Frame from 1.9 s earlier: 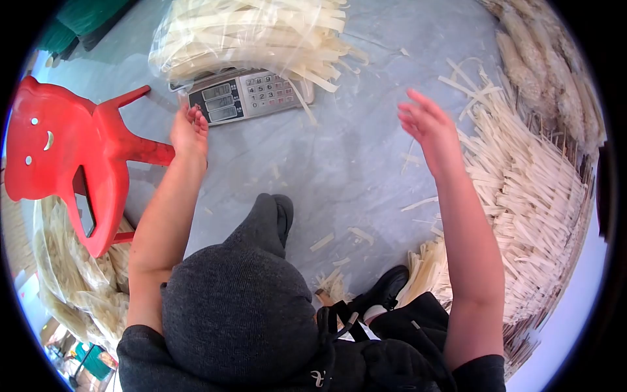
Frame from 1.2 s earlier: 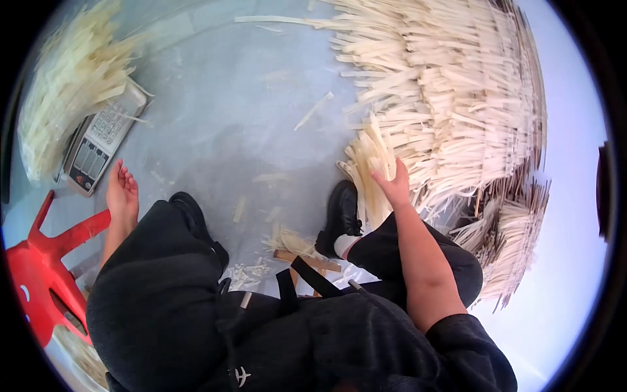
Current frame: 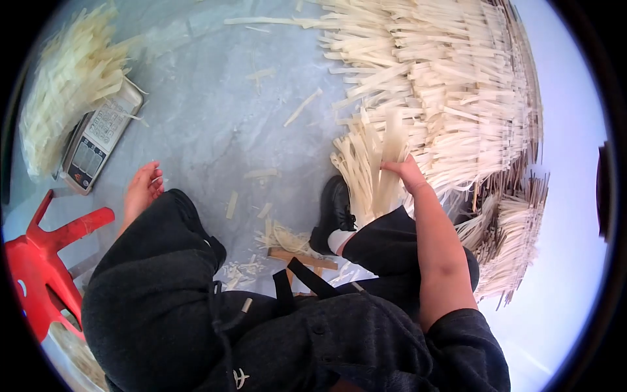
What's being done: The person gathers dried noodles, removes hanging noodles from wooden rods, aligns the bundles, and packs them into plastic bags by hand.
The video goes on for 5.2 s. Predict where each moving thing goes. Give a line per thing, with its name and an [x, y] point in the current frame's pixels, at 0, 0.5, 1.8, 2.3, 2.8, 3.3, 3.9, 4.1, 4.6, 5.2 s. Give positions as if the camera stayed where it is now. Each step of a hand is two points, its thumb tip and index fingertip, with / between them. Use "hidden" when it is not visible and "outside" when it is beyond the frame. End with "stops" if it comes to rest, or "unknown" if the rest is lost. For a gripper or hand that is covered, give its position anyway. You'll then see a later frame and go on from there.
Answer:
bundle of flat dried noodles: [393, 157] [176, 147] [146, 180] [139, 163] [68, 129] [85, 120] [53, 73] [42, 89] [58, 79] [47, 94]
clear plastic bag of noodles: [69, 86] [69, 86] [69, 86] [69, 86] [69, 86] [69, 86] [61, 101] [61, 99] [58, 105] [55, 109]
single dried noodle strand: hidden hidden [191, 130] [152, 119] [120, 80] hidden hidden hidden hidden hidden
left hand: [150, 166]/[156, 164] [194, 150]/[199, 120] [148, 165]/[154, 146] [151, 147]/[167, 132] [109, 92]/[129, 80] [117, 115]/[130, 87] [57, 80]/[57, 82] [40, 102]/[45, 97] [35, 103]/[39, 98] [52, 98]/[50, 86]
right hand: [383, 164]/[382, 154] [171, 134]/[178, 131] [210, 144]/[219, 132] [163, 156]/[159, 137] [110, 139]/[117, 94] [126, 133]/[124, 88] [107, 63]/[104, 21] [95, 73]/[81, 45] [116, 46]/[84, 47] [106, 53]/[64, 71]

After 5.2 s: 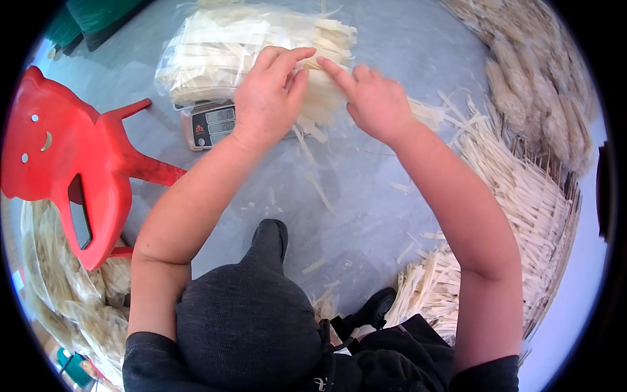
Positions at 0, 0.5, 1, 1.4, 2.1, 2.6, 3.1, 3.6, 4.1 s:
bundle of flat dried noodles: [328, 80] [323, 81] [335, 83] [335, 83] [339, 87] [335, 75] [334, 61] [342, 62] [335, 59]
clear plastic bag of noodles: [240, 54] [240, 54] [240, 56] [255, 58] [250, 67] [254, 70] [251, 68] [259, 68] [258, 67]
left hand: [301, 73]/[309, 58] [312, 83]/[323, 58] [307, 83]/[311, 57] [197, 4]/[192, 1] [170, 32]/[181, 36] [174, 30]/[184, 28] [174, 33]/[184, 31] [189, 31]/[180, 23] [191, 21]/[202, 33]
right hand: [364, 97]/[324, 60] [331, 95]/[323, 68] [407, 91]/[428, 73] [397, 82]/[412, 79] [413, 101]/[406, 106] [414, 108]/[402, 97] [391, 95]/[400, 85] [404, 93]/[404, 89] [392, 90]/[393, 87]

